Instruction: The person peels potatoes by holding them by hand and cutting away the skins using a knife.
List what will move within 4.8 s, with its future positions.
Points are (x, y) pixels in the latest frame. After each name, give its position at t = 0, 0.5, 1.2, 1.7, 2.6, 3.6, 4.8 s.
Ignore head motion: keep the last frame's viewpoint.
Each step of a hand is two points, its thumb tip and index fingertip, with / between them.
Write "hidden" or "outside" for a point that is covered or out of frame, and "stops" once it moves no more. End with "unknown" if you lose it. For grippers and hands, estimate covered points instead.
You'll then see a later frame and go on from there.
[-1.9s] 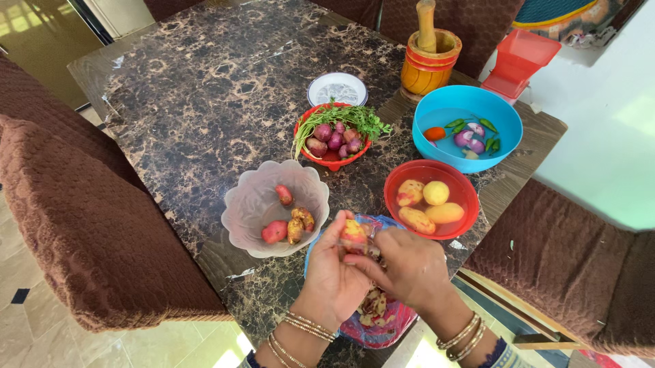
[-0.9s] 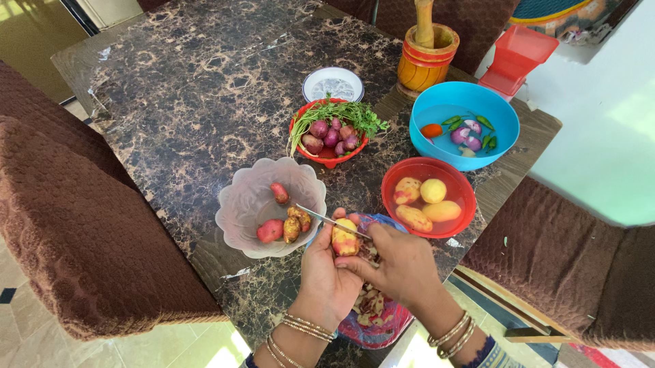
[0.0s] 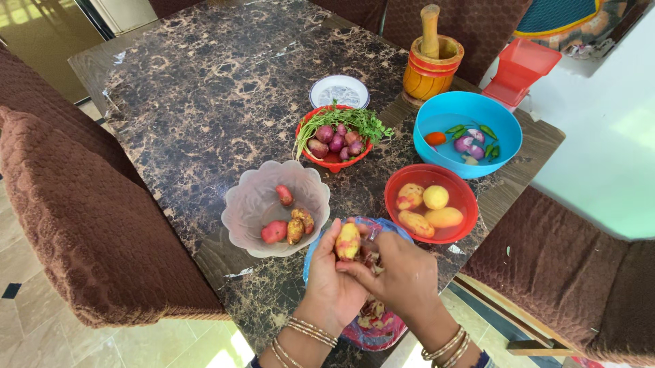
black-handled kitchen knife: (366, 243) (360, 240) (360, 241) (344, 262) (354, 255) (351, 273) (360, 265)
small oval potato: (348, 241) (350, 246) (349, 258) (347, 245) (350, 260) (351, 256) (354, 247)
left hand: (336, 223)/(350, 225) (340, 225)/(357, 226) (343, 236)/(362, 232) (331, 228)/(347, 228) (341, 241)/(351, 241) (336, 232)/(350, 233) (336, 229)/(350, 226)
right hand: (340, 267)/(379, 253) (344, 274)/(378, 248) (341, 281)/(370, 241) (340, 280)/(368, 264) (345, 283)/(374, 264) (347, 281)/(368, 269) (351, 273)/(374, 260)

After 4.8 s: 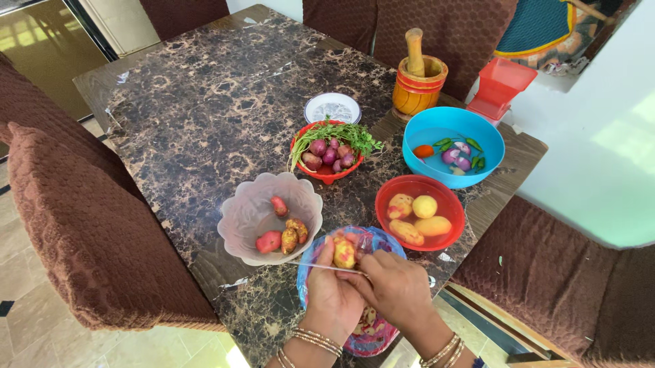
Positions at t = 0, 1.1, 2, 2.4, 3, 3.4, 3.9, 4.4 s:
black-handled kitchen knife: (350, 271) (349, 273) (374, 257) (389, 248) (406, 231) (392, 246) (388, 252) (358, 270)
small oval potato: (344, 254) (336, 252) (340, 257) (371, 263) (411, 234) (411, 220) stops
left hand: (327, 237)/(341, 233) (319, 239)/(342, 246) (337, 272)/(340, 235) (342, 276)/(353, 264) (364, 267)/(361, 267) (391, 291)/(396, 268) (351, 301)/(369, 278) (276, 236)/(283, 227)
right hand: (341, 278)/(363, 266) (338, 280)/(359, 269) (348, 266)/(359, 266) (364, 250)/(374, 264) (382, 245)/(403, 240) (386, 275)/(396, 244) (392, 255)/(386, 246) (360, 283)/(351, 270)

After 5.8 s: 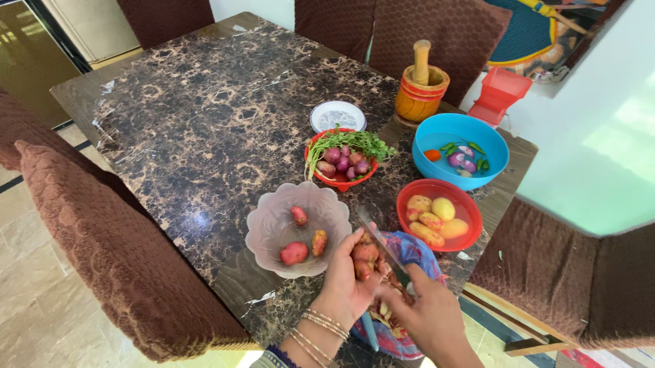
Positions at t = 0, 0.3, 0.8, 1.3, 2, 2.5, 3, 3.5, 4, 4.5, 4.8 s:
black-handled kitchen knife: (395, 266) (401, 260) (382, 289) (377, 282) (401, 273) (401, 268) (384, 281) (398, 267) (389, 267) (398, 266) (411, 266)
large knobbly potato: (365, 258) (382, 273) (380, 264) (372, 256) (376, 256) (379, 254) (375, 257) (376, 262) (379, 266) (382, 266) (385, 265)
left hand: (360, 230)/(372, 227) (380, 249)/(394, 251) (371, 244)/(383, 239) (364, 238)/(376, 232) (367, 237)/(378, 234) (373, 232)/(383, 231) (365, 237)/(376, 233) (368, 239)/(377, 240) (370, 247)/(381, 244) stops
right hand: (381, 293)/(403, 278) (371, 305)/(412, 277) (371, 298)/(402, 294) (371, 292)/(392, 277) (375, 288)/(400, 266) (376, 287)/(408, 268) (376, 291)/(393, 272) (376, 294)/(397, 278) (381, 297)/(406, 276) (386, 296)/(411, 275) (389, 297)/(417, 272)

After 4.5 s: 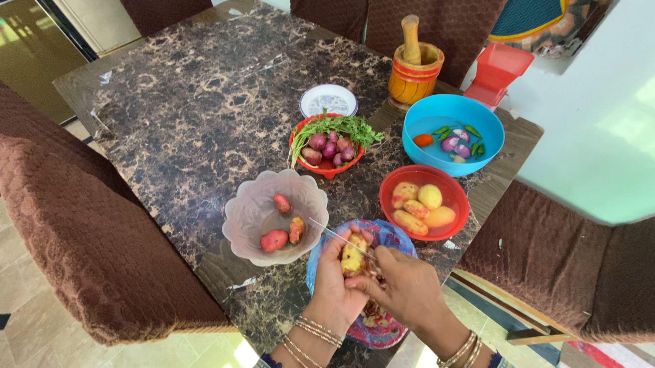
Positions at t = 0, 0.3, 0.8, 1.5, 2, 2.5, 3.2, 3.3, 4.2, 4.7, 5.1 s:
black-handled kitchen knife: (365, 255) (381, 254) (384, 255) (380, 256) (370, 259) (370, 264) (387, 279) (391, 277) (370, 248) (370, 249) (385, 244)
large knobbly potato: (354, 254) (358, 253) (360, 254) (358, 255) (351, 258) (355, 263) (333, 262) (335, 263) (356, 267) (361, 265) (347, 250)
left hand: (343, 231)/(353, 232) (344, 236)/(356, 231) (340, 239)/(358, 234) (346, 236)/(359, 235) (341, 237)/(352, 236) (349, 245)/(357, 243) (320, 241)/(331, 237) (322, 241)/(334, 240) (352, 243)/(365, 251) (356, 239)/(372, 239) (334, 228)/(356, 226)
right hand: (350, 284)/(379, 264) (355, 285)/(388, 260) (364, 286)/(392, 256) (360, 286)/(381, 260) (348, 292)/(377, 270) (340, 297)/(368, 246) (376, 296)/(393, 279) (379, 287)/(397, 287) (353, 282)/(387, 264) (361, 270)/(381, 276) (381, 258)/(381, 278)

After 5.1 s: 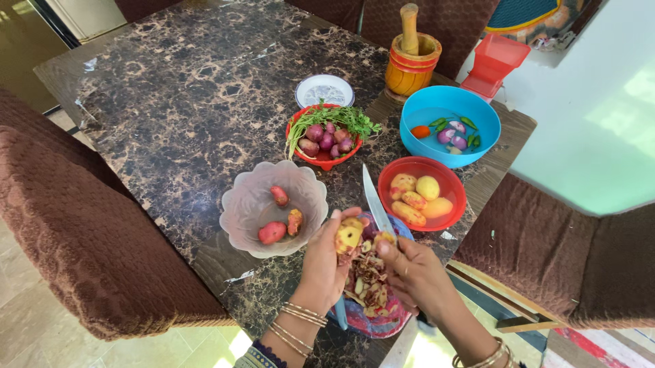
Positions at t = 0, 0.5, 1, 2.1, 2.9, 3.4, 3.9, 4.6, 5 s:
black-handled kitchen knife: (387, 231) (392, 236) (369, 230) (358, 257) (355, 243) (364, 239) (349, 246) (383, 246) (391, 239)
large knobbly potato: (348, 238) (349, 241) (351, 245) (352, 237) (352, 240) (352, 239) (351, 232) (334, 235) (339, 242)
left hand: (334, 216)/(357, 214) (337, 222)/(353, 220) (346, 223)/(368, 227) (345, 215)/(354, 206) (345, 218)/(354, 205) (345, 219)/(359, 212) (341, 213)/(350, 210) (322, 220)/(331, 213) (328, 225)/(339, 219)
right hand: (384, 245)/(383, 265) (378, 244)/(399, 261) (340, 281)/(381, 246) (346, 275)/(367, 267) (345, 274)/(378, 258) (343, 276)/(377, 250) (339, 271)/(375, 261) (372, 276)/(390, 259) (375, 251)/(404, 259)

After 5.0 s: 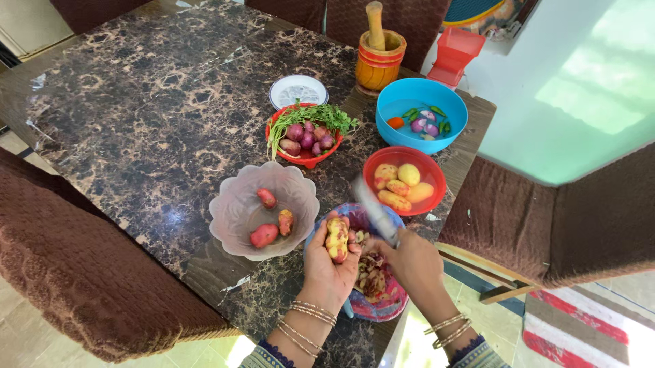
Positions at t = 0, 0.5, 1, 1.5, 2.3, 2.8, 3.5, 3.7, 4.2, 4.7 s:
black-handled kitchen knife: (386, 229) (368, 231) (372, 252) (382, 230) (363, 243) (371, 228) (363, 220) (358, 225) (388, 265) (375, 242)
large knobbly potato: (337, 237) (349, 240) (354, 233) (343, 241) (354, 247) (357, 241) (352, 235) (353, 236) (345, 241) (352, 241)
left hand: (323, 222)/(334, 215) (340, 220)/(351, 217) (336, 220)/(352, 215) (326, 227)/(331, 224) (342, 228)/(348, 227) (340, 227)/(350, 226) (332, 227)/(346, 228) (340, 222)/(351, 224) (327, 224)/(331, 226) (334, 222)/(351, 216)
right hand: (372, 241)/(400, 246) (340, 272)/(374, 244) (373, 265)/(379, 244) (381, 244)/(392, 238) (361, 266)/(384, 248) (363, 260)/(392, 236) (364, 242)/(388, 230) (363, 239)/(384, 232) (386, 226)/(389, 272) (367, 264)/(381, 260)

